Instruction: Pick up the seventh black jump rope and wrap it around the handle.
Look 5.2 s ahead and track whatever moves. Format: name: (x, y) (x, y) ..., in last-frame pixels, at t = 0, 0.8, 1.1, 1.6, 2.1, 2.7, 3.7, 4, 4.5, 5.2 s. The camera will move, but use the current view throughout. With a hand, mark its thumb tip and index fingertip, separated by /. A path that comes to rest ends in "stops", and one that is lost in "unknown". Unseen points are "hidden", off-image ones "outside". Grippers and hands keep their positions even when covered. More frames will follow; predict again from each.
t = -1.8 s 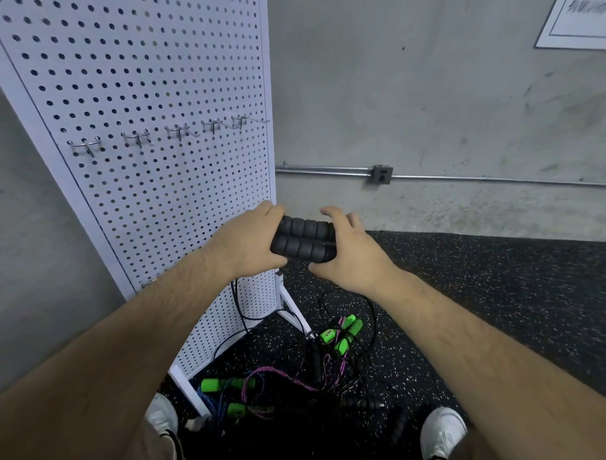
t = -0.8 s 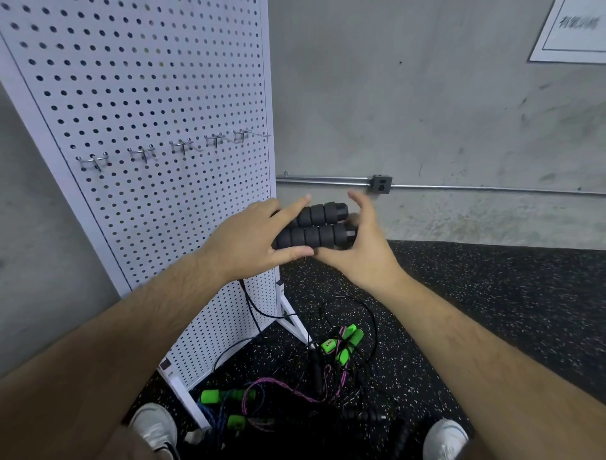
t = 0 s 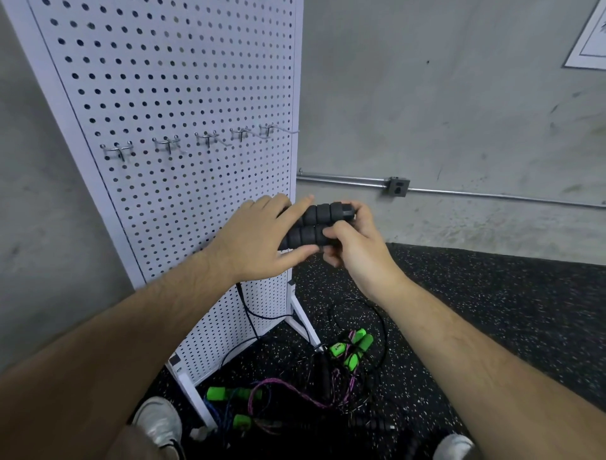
black jump rope with ribbed foam handles: (311, 225) (297, 213) (284, 224) (327, 240) (328, 248) (350, 263) (338, 271) (354, 274) (317, 232) (339, 270)
left hand: (314, 245)/(308, 194) (299, 236)/(297, 176) (284, 246)/(289, 192) (327, 265)/(329, 208) (331, 267)/(326, 233) (354, 286)/(354, 242) (331, 287)/(337, 250) (357, 294)/(359, 250) (318, 253)/(312, 219) (337, 290)/(340, 252)
right hand: (328, 231)/(332, 212) (250, 269)/(247, 283) (316, 242)/(315, 258) (349, 244)/(365, 246) (374, 240)/(369, 241) (364, 269)/(353, 268) (379, 229)/(379, 238) (381, 238)/(377, 244) (325, 273)/(330, 293) (375, 232)/(374, 237)

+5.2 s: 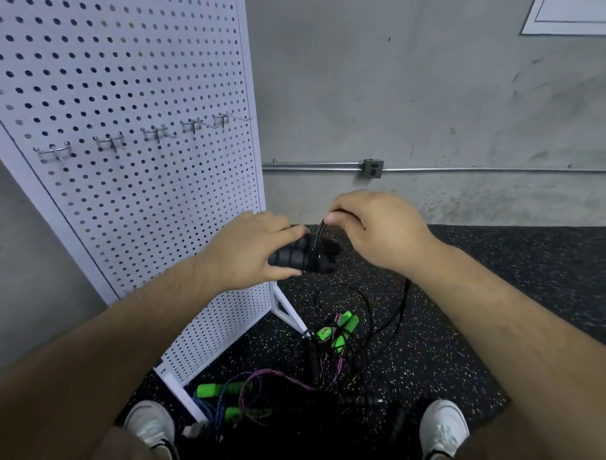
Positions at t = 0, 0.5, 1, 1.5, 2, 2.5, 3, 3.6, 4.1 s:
black jump rope with ribbed foam handles: (300, 253) (327, 248) (283, 210) (291, 232) (324, 264) (284, 210) (280, 235) (319, 278) (315, 232)
left hand: (300, 273)/(302, 235) (325, 274)/(331, 227) (282, 235)/(277, 190) (285, 255)/(291, 211) (317, 290)/(332, 237) (283, 239)/(273, 194) (278, 259)/(279, 219) (309, 299)/(321, 258) (304, 267)/(302, 217)
right hand: (329, 212)/(331, 217) (345, 224)/(340, 232) (300, 252)/(303, 275) (316, 233)/(328, 246) (336, 215)/(338, 219) (292, 254)/(293, 279) (290, 260)/(305, 277) (335, 224)/(335, 225) (326, 253)/(322, 271)

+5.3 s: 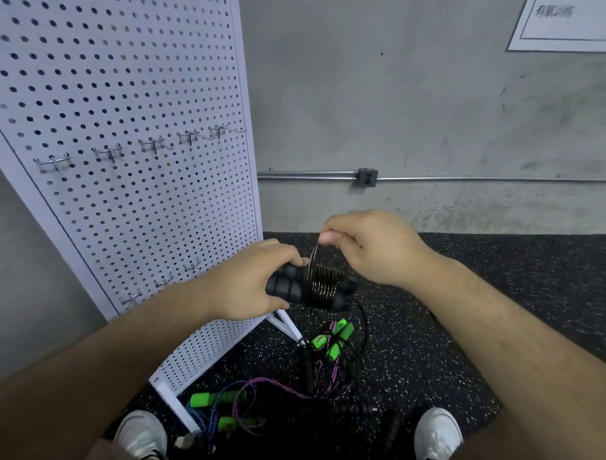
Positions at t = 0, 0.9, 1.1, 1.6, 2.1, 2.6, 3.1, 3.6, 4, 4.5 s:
black jump rope with ribbed foam handles: (309, 285) (277, 238) (283, 241) (300, 266) (328, 259) (289, 240) (288, 225) (277, 218) (277, 208) (282, 212)
left hand: (290, 305)/(301, 273) (266, 263)/(261, 229) (270, 264)/(268, 231) (291, 285)/(292, 252) (313, 292)/(303, 239) (272, 263)/(270, 229) (281, 259)/(276, 220) (285, 220)/(282, 176) (270, 208)/(276, 166) (275, 211)/(285, 171)
right hand: (321, 233)/(325, 242) (276, 284)/(288, 308) (285, 271)/(301, 293) (311, 244)/(310, 250) (336, 259)/(337, 267) (276, 280)/(287, 290) (276, 249)/(280, 249) (291, 232)/(295, 199) (301, 249)/(301, 238) (296, 242)/(297, 235)

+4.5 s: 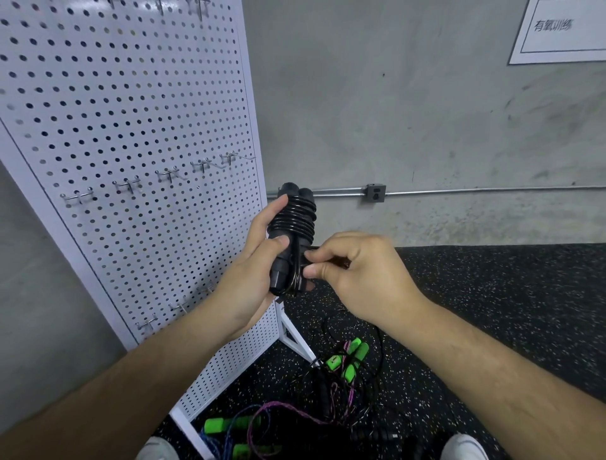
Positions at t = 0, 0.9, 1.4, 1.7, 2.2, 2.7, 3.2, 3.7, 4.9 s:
black jump rope with ribbed foam handles: (292, 237) (281, 238) (279, 225) (285, 229) (280, 228) (280, 232) (297, 278) (312, 295) (283, 292)
left hand: (285, 237)/(294, 198) (279, 275)/(286, 198) (282, 249)/(279, 187) (295, 258)/(287, 193) (292, 254)/(280, 191) (296, 260)/(285, 198) (320, 298)/(323, 267) (316, 325)/(320, 271) (276, 302)/(283, 263)
right hand: (307, 267)/(307, 259) (295, 272)/(296, 262) (295, 263)/(289, 240) (303, 256)/(304, 251) (303, 256)/(302, 254) (305, 253)/(300, 245) (292, 254)/(288, 252) (297, 247)/(303, 242) (285, 305)/(292, 270)

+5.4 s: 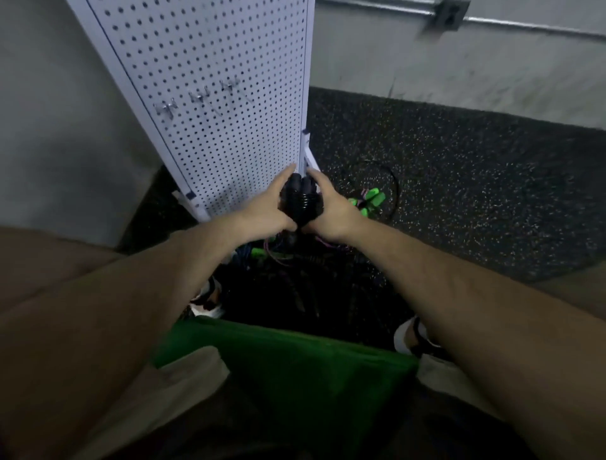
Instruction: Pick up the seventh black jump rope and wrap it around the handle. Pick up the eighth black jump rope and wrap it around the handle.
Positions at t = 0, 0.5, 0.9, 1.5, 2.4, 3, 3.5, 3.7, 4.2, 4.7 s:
black jump rope with ribbed foam handles: (300, 201) (283, 277) (313, 274) (366, 281) (354, 274) hidden hidden hidden hidden hidden
black jump rope with black handles: (335, 224) (335, 224) (335, 224) (335, 224) (352, 244) (364, 194) (382, 136) (380, 133) (376, 130) (403, 119)
left hand: (294, 233)/(292, 169) (285, 293)/(278, 267) (308, 274)/(306, 266) (358, 281)/(359, 270) (356, 238)/(357, 236) (378, 164)/(378, 162) (406, 85)/(410, 85) (395, 89)/(400, 91) (380, 76)/(387, 77) (388, 43)/(396, 66)
right hand: (298, 233)/(311, 176) (285, 298)/(282, 268) (314, 286)/(311, 275) (363, 291)/(361, 290) (356, 243)/(353, 242) (376, 173)/(372, 175) (401, 95)/(400, 106) (391, 102)/(395, 112) (396, 83)/(400, 88) (437, 50)/(446, 35)

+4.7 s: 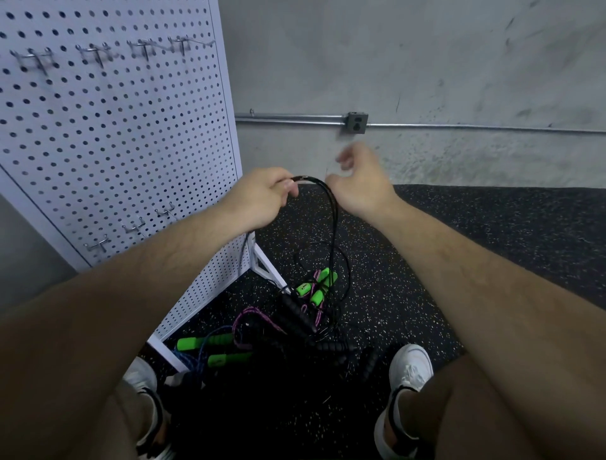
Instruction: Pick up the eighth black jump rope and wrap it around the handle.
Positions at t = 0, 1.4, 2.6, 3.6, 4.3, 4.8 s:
black jump rope with black handles: (322, 223) (294, 182) (302, 176) (309, 184) (291, 192) (298, 200)
left hand: (288, 178)/(299, 193) (276, 111)/(292, 114) (287, 152)/(296, 156) (294, 128)/(292, 140) (281, 175)/(285, 178) (301, 198)/(294, 197)
right hand: (330, 177)/(335, 165) (291, 170)/(292, 182) (304, 136)/(312, 154) (309, 151)/(315, 137) (292, 140)/(298, 157) (303, 137)/(305, 151)

